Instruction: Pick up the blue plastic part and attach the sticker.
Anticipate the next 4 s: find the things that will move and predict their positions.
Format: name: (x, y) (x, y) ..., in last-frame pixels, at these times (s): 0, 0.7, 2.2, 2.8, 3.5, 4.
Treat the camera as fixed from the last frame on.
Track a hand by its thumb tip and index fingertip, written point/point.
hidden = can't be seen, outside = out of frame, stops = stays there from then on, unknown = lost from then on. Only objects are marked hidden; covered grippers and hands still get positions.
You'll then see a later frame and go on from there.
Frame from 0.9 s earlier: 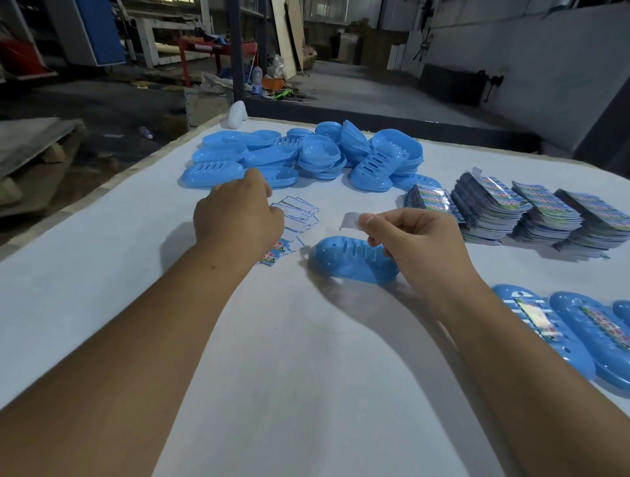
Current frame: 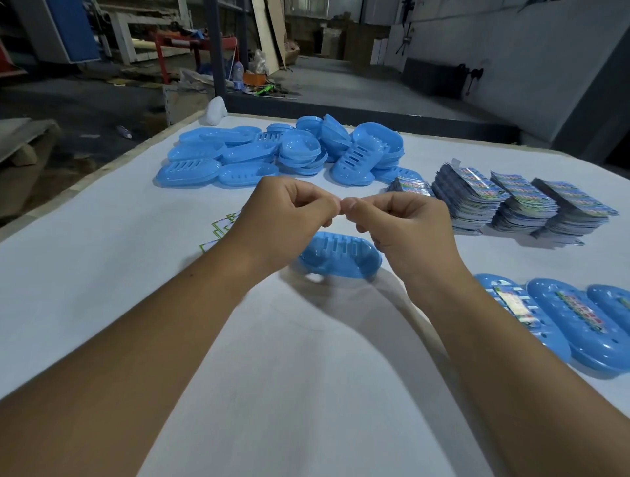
blue slotted plastic soap dish: (338, 255) (338, 255) (337, 261) (336, 255) (462, 308) (511, 307)
small colorful sticker: (342, 207) (342, 204) (336, 246) (336, 246) (452, 300) (501, 300)
left hand: (335, 198)/(343, 215) (329, 191)/(328, 205) (336, 229)/(310, 237) (304, 213)/(297, 219) (320, 219)/(308, 228) (329, 225)/(313, 236)
right hand: (346, 199)/(352, 212) (358, 201)/(359, 220) (336, 235)/(369, 249) (309, 276)/(323, 223) (416, 305)/(443, 274) (459, 295)/(485, 265)

